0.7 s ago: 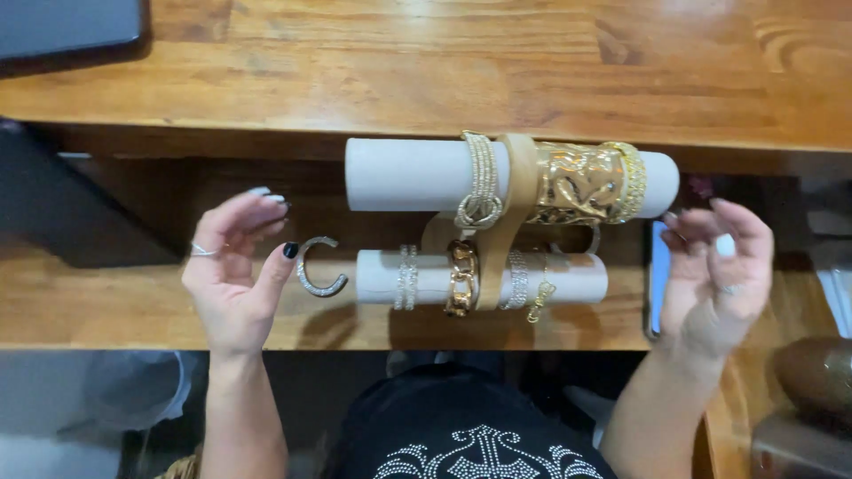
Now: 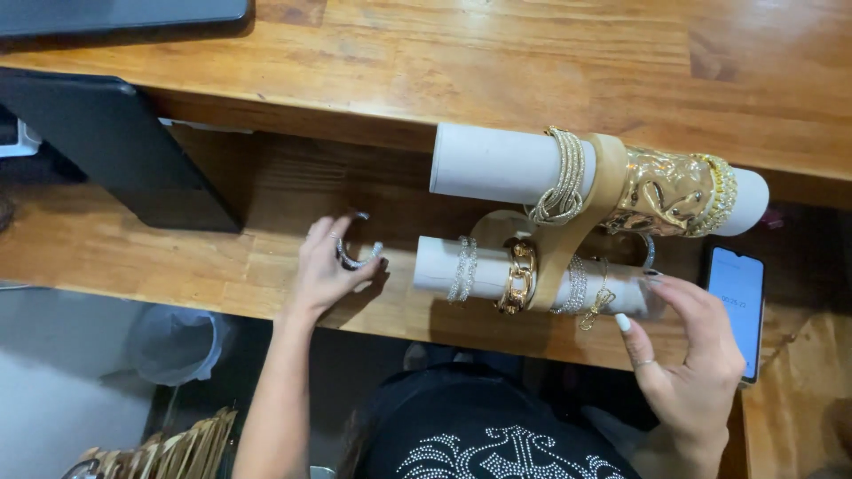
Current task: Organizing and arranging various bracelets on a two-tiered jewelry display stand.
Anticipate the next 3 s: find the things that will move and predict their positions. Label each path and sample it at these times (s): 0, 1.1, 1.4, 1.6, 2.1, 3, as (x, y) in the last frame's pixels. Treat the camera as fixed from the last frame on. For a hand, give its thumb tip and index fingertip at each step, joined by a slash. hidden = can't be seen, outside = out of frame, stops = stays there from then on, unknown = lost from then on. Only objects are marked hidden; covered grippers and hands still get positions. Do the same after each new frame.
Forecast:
silver rhinestone open cuff bracelet: (354, 245) (416, 171) (430, 168) (428, 167) (432, 158) (431, 158)
left hand: (378, 258)/(355, 218) (425, 230)/(408, 121) (442, 223)/(428, 118) (461, 196)/(441, 112) (457, 174)/(438, 106) (431, 184)/(414, 100)
right hand: (627, 317)/(655, 287) (566, 317)/(584, 275) (570, 318)/(588, 277) (569, 316)/(583, 276) stops

